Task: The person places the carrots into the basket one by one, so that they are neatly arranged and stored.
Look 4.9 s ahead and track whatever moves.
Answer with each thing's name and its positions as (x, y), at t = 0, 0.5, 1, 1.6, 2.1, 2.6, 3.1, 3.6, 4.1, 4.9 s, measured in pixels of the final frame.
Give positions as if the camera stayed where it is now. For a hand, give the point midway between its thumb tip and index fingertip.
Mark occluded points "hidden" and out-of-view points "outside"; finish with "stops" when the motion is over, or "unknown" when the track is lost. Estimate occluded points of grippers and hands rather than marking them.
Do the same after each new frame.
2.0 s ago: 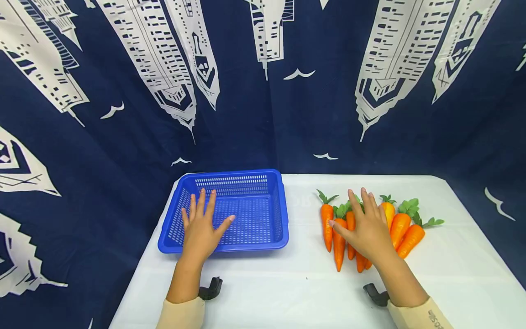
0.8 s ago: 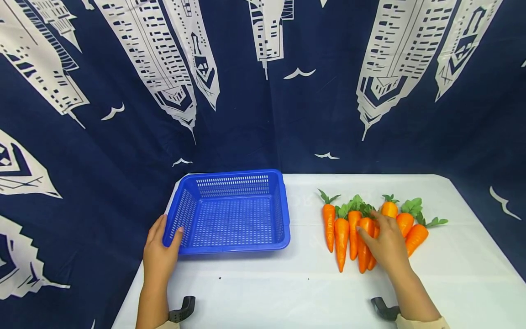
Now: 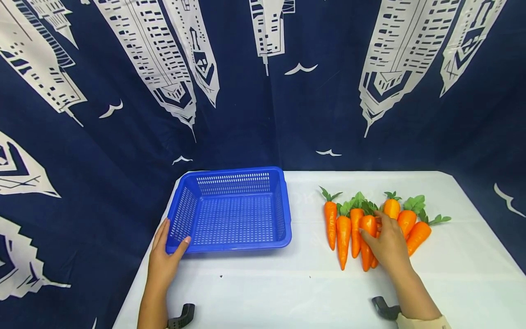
blue plastic basket: (231, 211) (231, 212) (233, 212) (238, 215) (245, 219) (250, 222) (256, 226) stops
orange toy carrot: (367, 241) (372, 236) (361, 225) (340, 209) (317, 200) (294, 192) (271, 189) (251, 203) (238, 212) (236, 224)
left hand: (184, 227) (185, 228) (185, 229) (190, 232) (196, 234) unknown
right hand: (375, 223) (380, 216) (369, 203) (346, 187) (321, 178) (298, 171) (276, 170) (254, 186) (243, 197) (240, 208)

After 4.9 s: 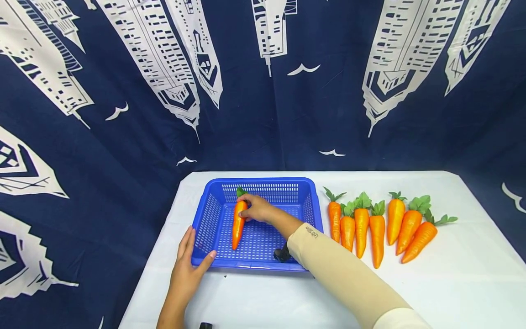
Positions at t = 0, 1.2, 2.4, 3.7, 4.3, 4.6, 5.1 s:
right hand: (243, 209) (244, 210) (254, 168) (341, 183) (371, 202) (377, 208) (380, 215)

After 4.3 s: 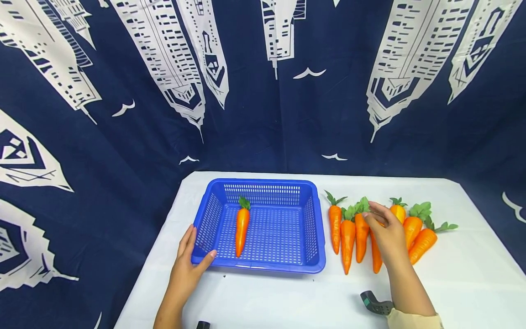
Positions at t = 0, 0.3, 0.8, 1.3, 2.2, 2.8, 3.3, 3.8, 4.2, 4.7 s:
orange toy carrot: (377, 245) (377, 245) (377, 245) (377, 245) (379, 240) (379, 234) (374, 230) (362, 224) (351, 217) (331, 211)
right hand: (373, 206) (378, 212) (382, 219) (382, 225) (389, 224) (388, 217) (377, 210) (367, 203) (356, 195) (334, 190)

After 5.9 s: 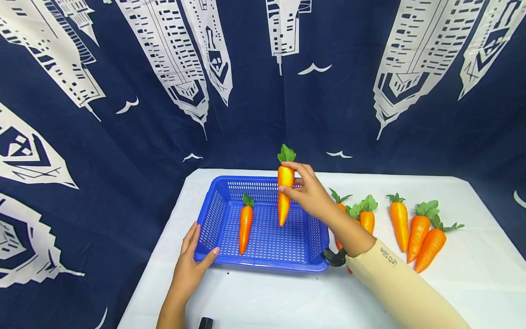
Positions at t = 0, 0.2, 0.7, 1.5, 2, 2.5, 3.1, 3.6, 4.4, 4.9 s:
orange toy carrot: (285, 194) (278, 193) (266, 203) (261, 221) (257, 228) stops
right hand: (286, 176) (280, 177) (267, 190) (262, 210) (262, 216) (262, 217) (263, 203) (263, 189) (290, 180) (317, 181)

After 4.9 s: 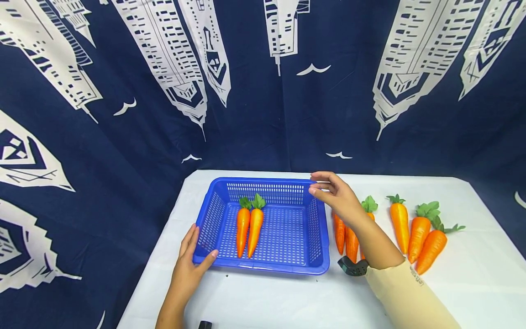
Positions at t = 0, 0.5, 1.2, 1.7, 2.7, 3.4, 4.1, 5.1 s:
orange toy carrot: (367, 235) (367, 235) (367, 235) (367, 235) (368, 236) (378, 232) (369, 221) (338, 208)
right hand: (316, 182) (345, 193) (374, 210) (374, 218) (374, 220) (385, 215) (376, 201) (342, 186)

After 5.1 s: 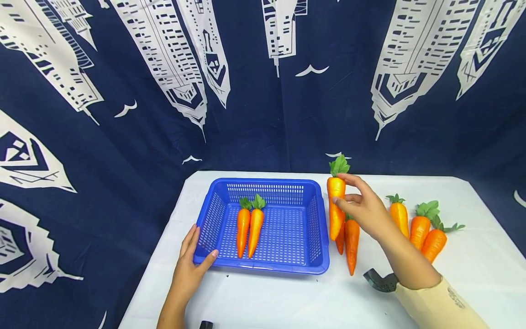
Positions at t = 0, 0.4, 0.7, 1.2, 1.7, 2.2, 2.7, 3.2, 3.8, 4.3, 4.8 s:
orange toy carrot: (336, 207) (317, 201) (305, 196) (282, 199) (268, 206) (263, 213) (266, 222) (267, 228) (266, 232) stops
right hand: (340, 186) (321, 181) (308, 178) (285, 182) (270, 190) (266, 199) (268, 209) (269, 217) (269, 220) (268, 215) (269, 203)

